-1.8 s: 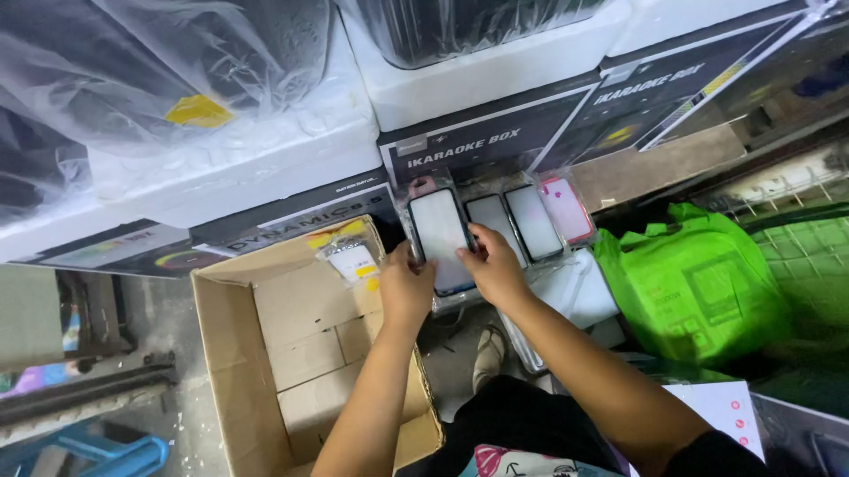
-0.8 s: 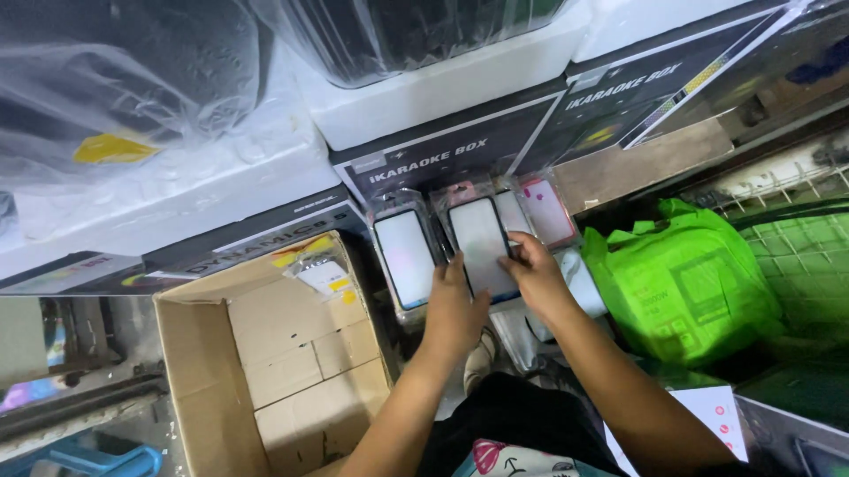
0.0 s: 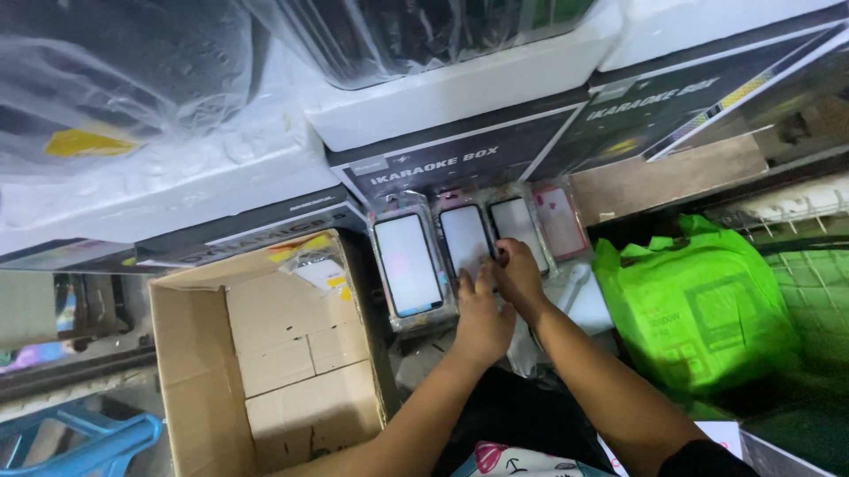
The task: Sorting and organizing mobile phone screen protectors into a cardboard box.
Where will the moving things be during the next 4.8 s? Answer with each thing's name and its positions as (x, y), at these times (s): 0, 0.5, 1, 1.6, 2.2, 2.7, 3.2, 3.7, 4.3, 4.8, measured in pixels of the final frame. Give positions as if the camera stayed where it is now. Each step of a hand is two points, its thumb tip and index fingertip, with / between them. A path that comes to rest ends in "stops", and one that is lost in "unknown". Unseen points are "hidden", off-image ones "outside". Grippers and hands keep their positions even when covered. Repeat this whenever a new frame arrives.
black-edged white screen protector: (320, 272) (320, 272) (320, 272) (317, 269) (299, 288) (222, 379) (198, 385) (219, 387) (222, 393) (262, 400)
clear plastic sleeve with barcode: (317, 268) (317, 268) (317, 268) (315, 265) (299, 282) (213, 367) (187, 380) (207, 383) (181, 384) (186, 384)
left hand: (507, 307)/(478, 264) (448, 303)/(443, 282) (298, 316)/(290, 300) (322, 310)/(303, 267) (301, 318)/(301, 313) (234, 375)/(245, 368) (182, 392)/(205, 366) (191, 406)/(219, 375) (167, 397)/(189, 368) (216, 392)/(229, 371)
right hand: (482, 258)/(500, 242) (494, 249)/(507, 235) (313, 346)/(328, 292) (318, 288)/(342, 259) (310, 320)/(322, 297) (264, 424)/(257, 416) (290, 419)/(287, 402) (307, 406)/(307, 386) (293, 412)/(300, 399) (312, 410)/(316, 399)

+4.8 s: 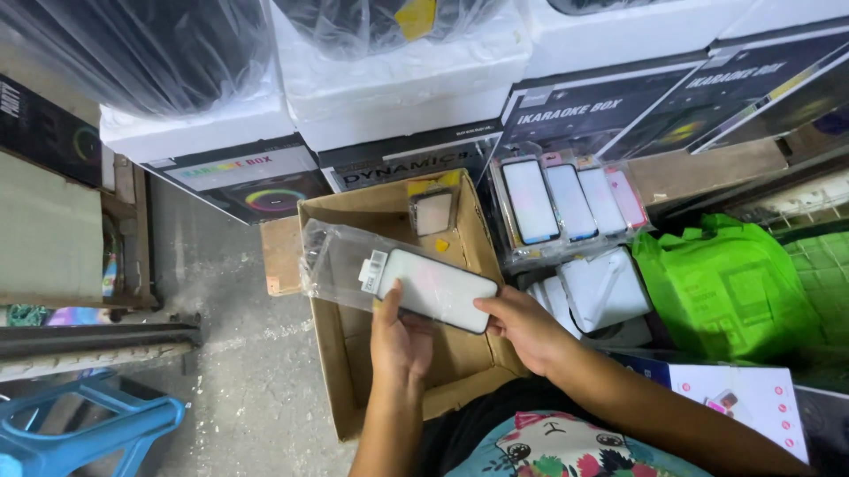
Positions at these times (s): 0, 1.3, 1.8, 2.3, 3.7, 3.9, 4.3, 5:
black-edged white screen protector: (438, 290) (465, 261) (499, 263) (596, 234) (580, 190) (582, 190) (589, 187) (579, 184)
clear plastic sleeve with barcode: (370, 272) (463, 286) (521, 273) (620, 236) (610, 185) (613, 183) (621, 179) hidden
left hand: (394, 282)/(394, 272) (442, 276)/(462, 267) (498, 277)/(504, 268) (591, 273)/(571, 248) (631, 225)/(589, 214) (647, 220)/(599, 208) (633, 212)/(597, 202) (415, 223)/(407, 213)
right hand: (479, 303)/(473, 300) (495, 280)/(492, 261) (533, 271)/(526, 251) (619, 249)/(616, 238) (599, 193)/(605, 180) (594, 194)/(607, 177) (608, 181)/(625, 166) (458, 218)/(465, 187)

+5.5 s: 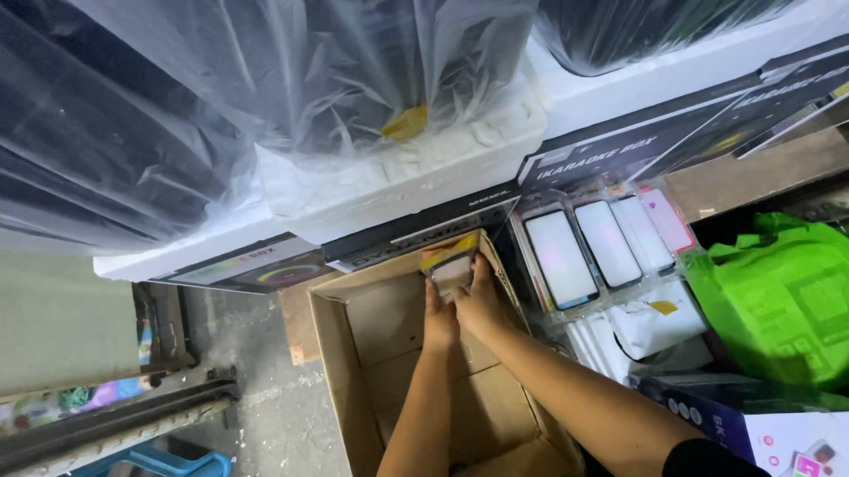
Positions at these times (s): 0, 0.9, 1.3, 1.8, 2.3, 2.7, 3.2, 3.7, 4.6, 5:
black-edged white screen protector: (452, 274) (436, 384) (443, 379) (453, 386) (493, 404) (511, 359) (508, 363) (551, 339) (550, 255) (552, 256)
clear sleeve with yellow header: (451, 265) (420, 369) (420, 363) (401, 362) (385, 367) (442, 375) (495, 355) (545, 334) (545, 251) (548, 252)
left hand: (451, 293)/(442, 272) (422, 383)/(427, 370) (421, 386)/(434, 371) (396, 387)/(406, 363) (389, 390)/(397, 360) (443, 390)/(453, 375) (511, 391)/(511, 384) (563, 363)/(548, 342) (568, 272)/(525, 245) (568, 274)/(525, 249)
right hand: (457, 287)/(477, 251) (490, 420)/(488, 406) (497, 402)/(488, 394) (507, 402)/(498, 395) (525, 416)/(512, 392) (550, 387)/(544, 363) (542, 390)/(559, 344) (588, 361)/(585, 329) (584, 265)/(589, 241) (584, 259)/(597, 235)

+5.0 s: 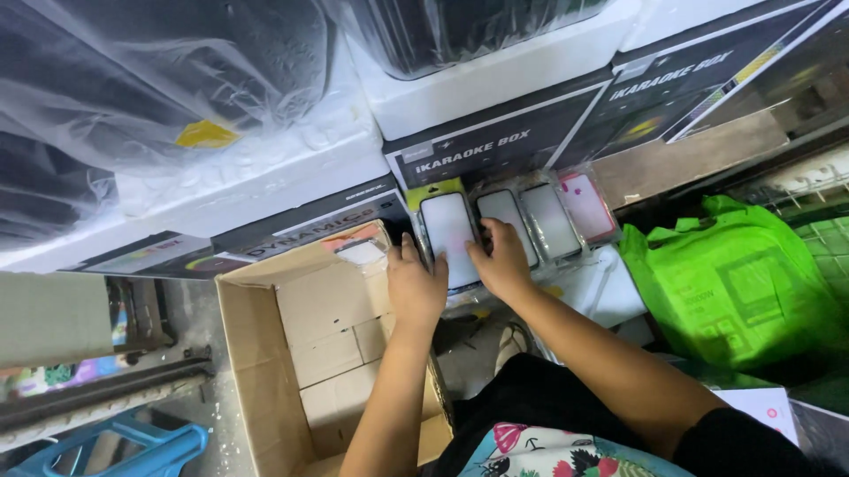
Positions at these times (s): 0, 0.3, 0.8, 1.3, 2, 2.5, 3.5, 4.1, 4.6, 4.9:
black-edged white screen protector: (361, 252) (361, 252) (355, 253) (354, 257) (301, 328) (301, 347) (299, 352) (315, 373) (347, 406) (363, 392)
clear sleeve with pink header: (356, 246) (356, 246) (350, 248) (349, 250) (285, 323) (287, 346) (287, 349) (259, 366) (237, 370) (253, 373)
left hand: (442, 258)/(404, 233) (386, 272)/(372, 261) (337, 268)/(333, 252) (351, 273)/(337, 258) (289, 331)/(293, 321) (271, 349)/(306, 327) (275, 360)/(306, 332) (245, 368)/(268, 339) (220, 382)/(242, 347) (235, 376)/(260, 343)
right hand: (468, 243)/(484, 219) (412, 269)/(414, 236) (349, 269)/(384, 242) (351, 267)/(367, 238) (345, 347)/(344, 335) (358, 364)/(359, 354) (357, 362)/(362, 338) (362, 383)/(366, 371) (370, 405)/(365, 389) (394, 395)/(389, 380)

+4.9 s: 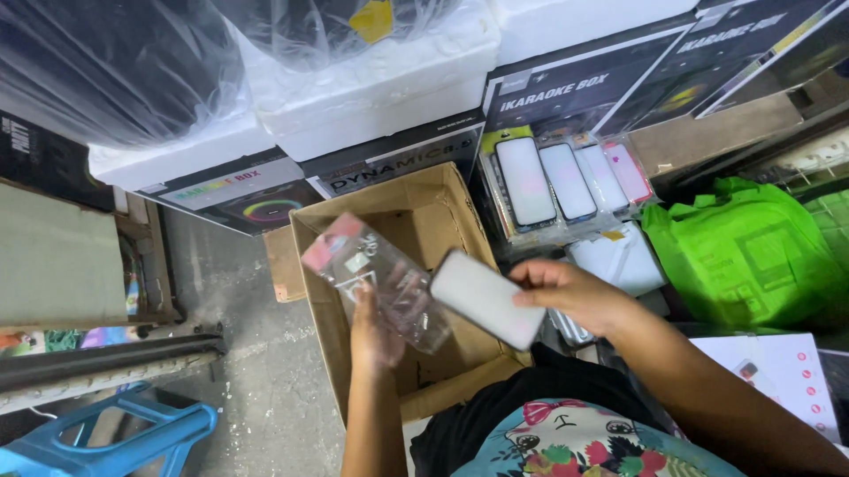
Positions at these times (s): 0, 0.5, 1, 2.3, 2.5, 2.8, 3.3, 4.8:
black-edged white screen protector: (487, 298) (448, 272) (508, 267) (522, 174) (523, 174) (530, 171) (534, 180) (534, 180)
clear sleeve with pink header: (377, 282) (445, 269) (506, 265) (520, 171) (521, 171) (527, 170) (531, 180) (531, 180)
left hand: (360, 284)/(370, 263) (437, 271)/(461, 265) (502, 261)/(505, 251) (514, 187)/(492, 172) (518, 181)/(491, 169) (520, 181)/(492, 169) (500, 189)/(478, 180) (627, 272)/(618, 250)
right hand: (517, 301)/(506, 291) (475, 284)/(485, 252) (526, 269)/(522, 257) (540, 171)/(559, 143) (541, 170)/(559, 145) (551, 166)/(565, 140) (587, 175)/(592, 155) (631, 253)/(631, 250)

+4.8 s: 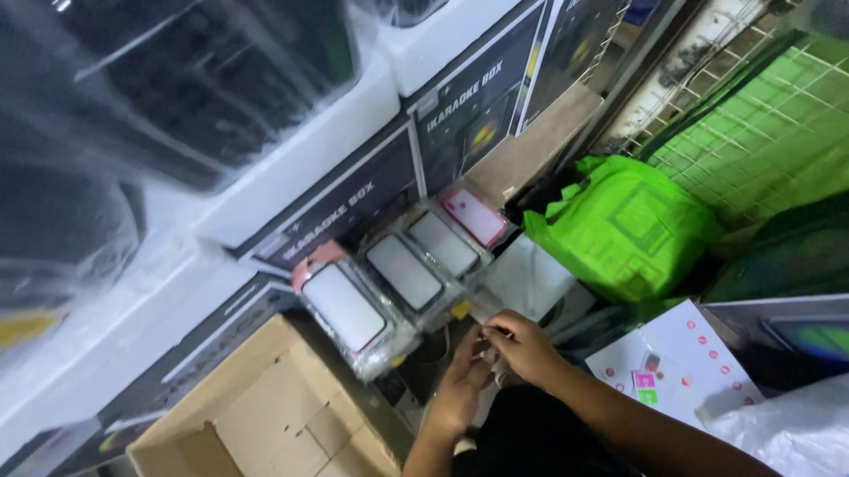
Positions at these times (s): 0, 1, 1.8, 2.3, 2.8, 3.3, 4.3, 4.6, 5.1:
screen protector on orange-labelled clear sleeve: (443, 244) (443, 244) (443, 244) (443, 244) (443, 244) (463, 249) (517, 270) (487, 313) (398, 413)
left hand: (486, 362)/(476, 331) (530, 287)/(519, 285) (534, 287)/(532, 284) (513, 292)/(490, 300) (508, 289)/(488, 301) (500, 285)/(493, 289) (489, 271)/(502, 259) (466, 321)/(469, 302) (377, 438)/(385, 407)
right hand: (486, 332)/(487, 327) (529, 218)/(540, 200) (516, 235)/(516, 225) (514, 205)/(512, 199) (492, 238)/(491, 234) (481, 247)/(485, 236) (537, 270)/(536, 261) (510, 320)/(507, 300) (450, 459)/(421, 446)

